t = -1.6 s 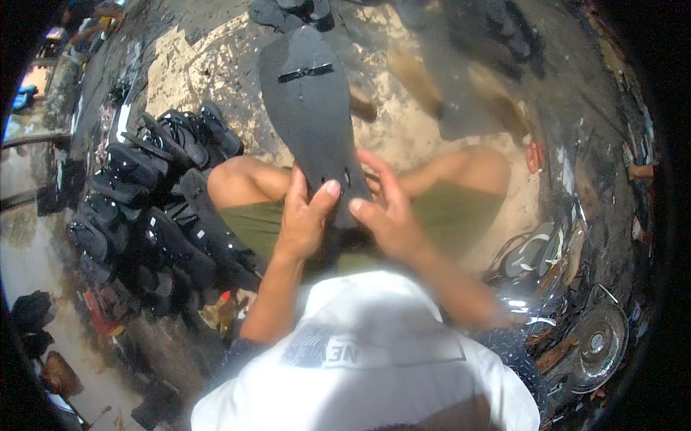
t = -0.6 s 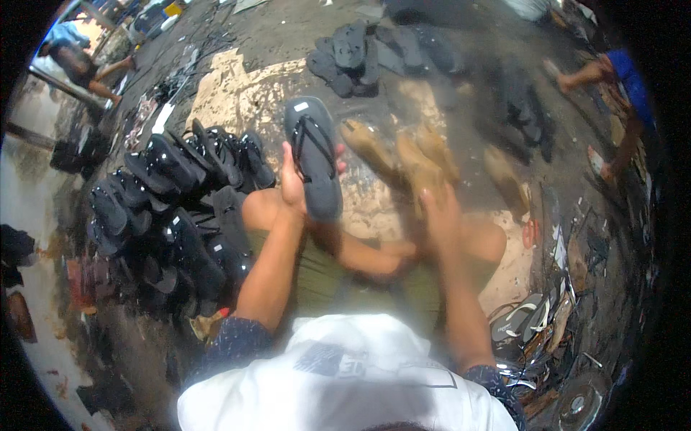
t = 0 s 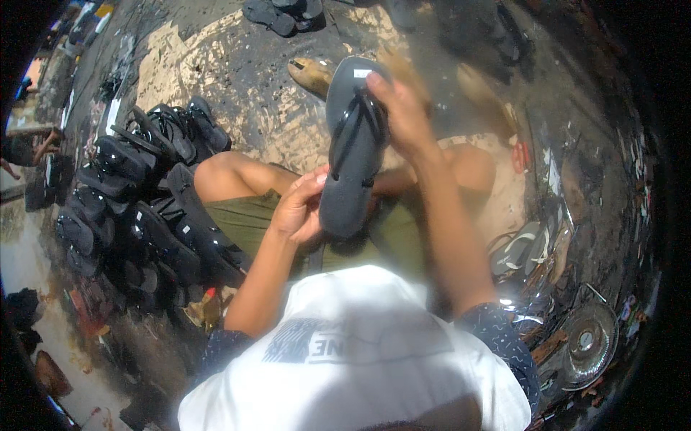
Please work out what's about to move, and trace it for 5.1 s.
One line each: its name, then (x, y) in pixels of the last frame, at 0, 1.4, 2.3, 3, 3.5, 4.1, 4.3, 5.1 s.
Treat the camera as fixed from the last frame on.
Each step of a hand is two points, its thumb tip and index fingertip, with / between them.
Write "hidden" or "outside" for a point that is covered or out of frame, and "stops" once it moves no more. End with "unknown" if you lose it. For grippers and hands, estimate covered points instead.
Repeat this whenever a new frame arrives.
black flip-flop: (352, 147) (173, 205) (177, 230) stops
black flip-flop: hidden (448, 17) (306, 176) (327, 188) (334, 201) (332, 206) stops
left hand: (322, 177)/(346, 160) (167, 253)/(149, 238) (281, 162)/(283, 152) (314, 170)/(316, 161) (329, 190)/(323, 181) (325, 198)/(327, 185) (322, 193)/(320, 182) (322, 180)/(296, 154)
right hand: (371, 78)/(353, 81) (454, 40)/(467, 43) (325, 143)/(325, 124) (349, 155)/(341, 151) (338, 184)/(341, 165) (338, 191)/(345, 185) (344, 190)/(352, 185) (341, 187)/(365, 167)

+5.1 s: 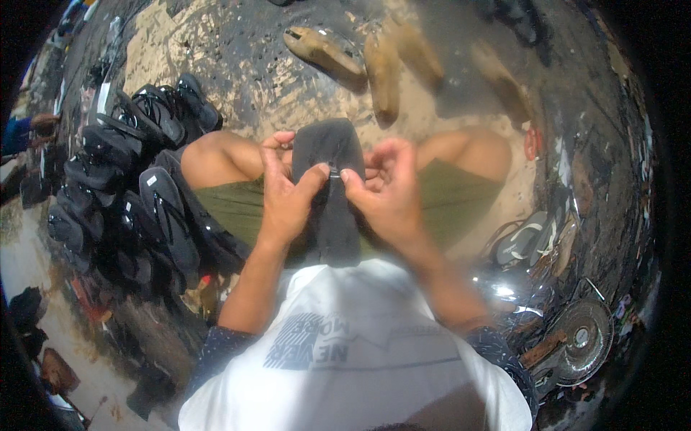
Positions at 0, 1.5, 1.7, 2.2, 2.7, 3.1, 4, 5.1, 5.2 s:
black flip-flop: (328, 192) (228, 94) (224, 116) (250, 108) (284, 150) (313, 181) (286, 128) (269, 92) (223, 109)
wooden shoe last: (382, 79) (270, 126) (266, 124) (278, 100) (289, 147) (293, 218) (256, 158) (270, 104) (271, 99)
left hand: (322, 164)/(292, 134) (129, 52)/(168, 1) (135, 71)/(165, 23) (306, 122)/(236, 90) (298, 186)/(244, 128) (269, 290)/(239, 206) (229, 171)/(235, 116) (295, 175)/(263, 127) (224, 190)/(223, 131)
right hand: (343, 172)/(371, 150) (300, 210)/(326, 144) (302, 209)/(329, 148) (295, 187)/(315, 125) (365, 84)/(338, 89) (353, 227)/(346, 252) (337, 189)/(291, 158) (305, 160)/(330, 101) (298, 171)/(340, 93)

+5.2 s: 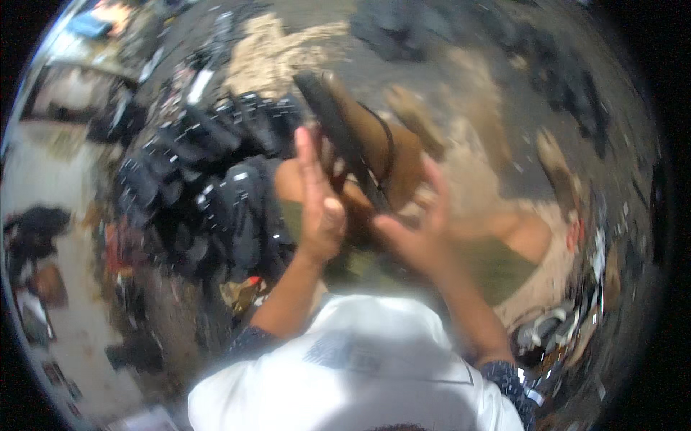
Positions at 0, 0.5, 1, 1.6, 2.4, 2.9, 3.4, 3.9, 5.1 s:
black flip-flop: (340, 140) (208, 172) stops
black square-toed flip-flop: hidden (503, 52) (484, 56) (410, 139) (429, 237) (417, 224) (428, 221) (422, 224) (365, 103)
wooden shoe last: (378, 145) (436, 133) (462, 124) stops
large wooden shoe last: (557, 172) (557, 172) (557, 172) (557, 172) (557, 172) (557, 172) (557, 172) (557, 172) (421, 190)
left hand: (327, 203)/(332, 157) (148, 205)/(137, 205) (293, 185)/(293, 173) (356, 121)/(359, 113) (374, 214)/(377, 204) (378, 215)/(383, 204) (384, 213)/(390, 202) (388, 211)/(384, 192) (355, 141)/(337, 120)
right hand: (387, 209)/(432, 157) (446, 159)/(459, 142) (492, 71)/(492, 79) (402, 222)/(409, 217) (390, 217)/(396, 179) (397, 216)/(417, 181) (405, 220)/(418, 197) (408, 211)/(423, 195) (448, 239)/(460, 203)

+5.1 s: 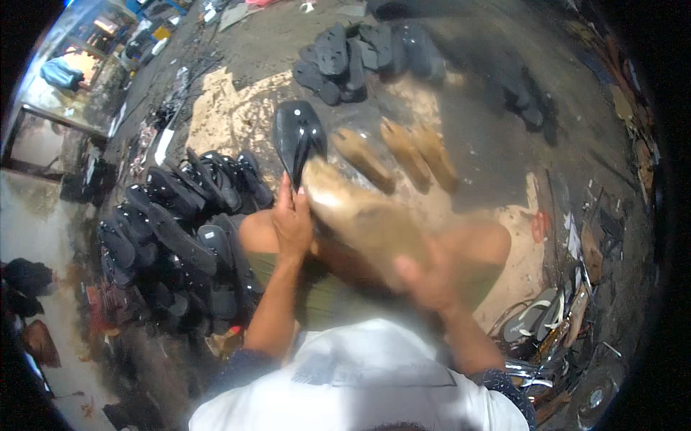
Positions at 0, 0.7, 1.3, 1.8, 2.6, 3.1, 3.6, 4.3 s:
black square-toed flip-flop: (301, 156) (269, 171) (282, 199) (277, 193) (296, 225) (317, 204) (358, 233) (332, 275)
large wooden shoe last: (365, 224) (308, 217) (353, 242) (348, 253) (332, 228) (330, 205) (360, 243) (355, 287)
left hand: (302, 189)/(285, 171) (208, 148)/(218, 117) (212, 151)/(228, 125) (207, 159)/(222, 132) (242, 175)/(260, 149) (359, 236)/(299, 198) (382, 301)/(338, 234) (309, 315)/(327, 313)
right hand: (400, 262)/(409, 227) (344, 282)/(363, 238) (384, 290)/(397, 253) (400, 288)/(390, 264) (360, 291)/(381, 251) (338, 280)/(360, 237) (406, 185)/(380, 187) (378, 217)/(346, 220)

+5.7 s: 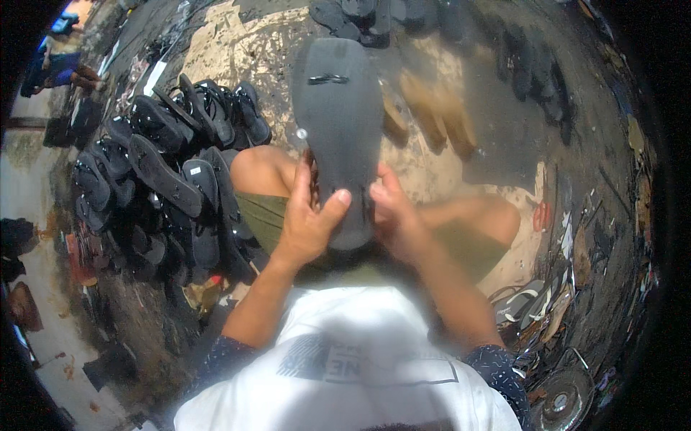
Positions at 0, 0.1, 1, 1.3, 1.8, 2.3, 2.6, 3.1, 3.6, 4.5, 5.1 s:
black square-toed flip-flop: (339, 140) (352, 139) (124, 174) stops
black flip-flop: hidden hidden hidden outside outside (436, 75) (440, 108) (409, 233) (438, 184) (316, 67) (310, 66)
black flip-flop: hidden hidden hidden hidden hidden (388, 72) (409, 75) stops
large wooden shoe last: hidden hidden (393, 146) (519, 145) (519, 161) (519, 161) (519, 161) (519, 161) (519, 161) (378, 169) (346, 160)
left hand: (346, 193)/(314, 145) (350, 195)/(318, 145) (74, 213)/(68, 216) (262, 32)/(263, 19) (358, 5)/outside (410, 133)/(397, 77) (393, 79)/(377, 44) (364, 214)/(369, 192) (395, 231)/(403, 168) (307, 128)/(293, 100) (286, 82)/(281, 24)
right hand: (370, 195)/(363, 167) (358, 189)/(364, 158) (417, 183)/(417, 168) (529, 161)/(533, 154) (544, 186)/(550, 177) (448, 83)/(443, 77) (451, 135)/(458, 117) (391, 204)/(384, 182) (422, 166)/(428, 154) (401, 222)/(409, 182) (361, 236)/(387, 192)

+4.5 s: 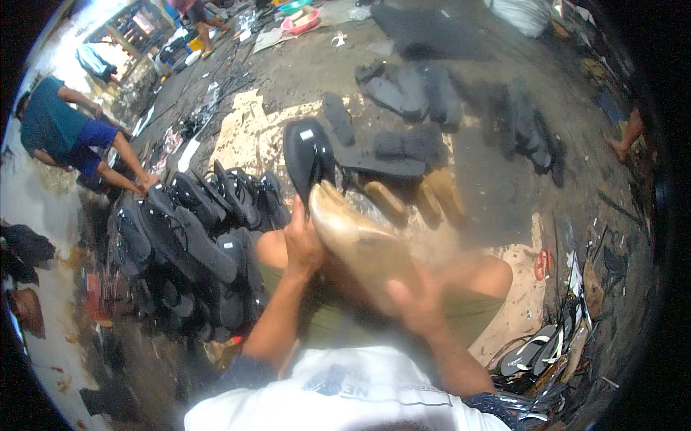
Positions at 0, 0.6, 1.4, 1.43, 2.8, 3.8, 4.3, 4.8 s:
black flip-flop: (310, 172) (290, 187) (324, 210) (324, 209) (352, 190) hidden hidden hidden
black flip-flop: (408, 147) (408, 147) (408, 147) (408, 147) (408, 147) (408, 147) (433, 155) (363, 280)
large wooden shoe last: (365, 246) (340, 239) (340, 213) (340, 212) hidden (534, 236) (515, 224) (515, 224)
left hand: (312, 216)/(302, 193) (289, 187)/(286, 139) (362, 237)/(313, 197) (362, 240)/(314, 200) (360, 248)/(331, 200) (367, 146)/(361, 125) (386, 198)/(379, 185) (361, 272)/(367, 251)
right hand: (386, 286)/(395, 254) (355, 299)/(373, 263) (343, 280)/(363, 247) (348, 276)/(365, 241) (364, 243)/(378, 213) (534, 239)/(544, 231) (467, 176)/(463, 168) (374, 256)/(375, 241)

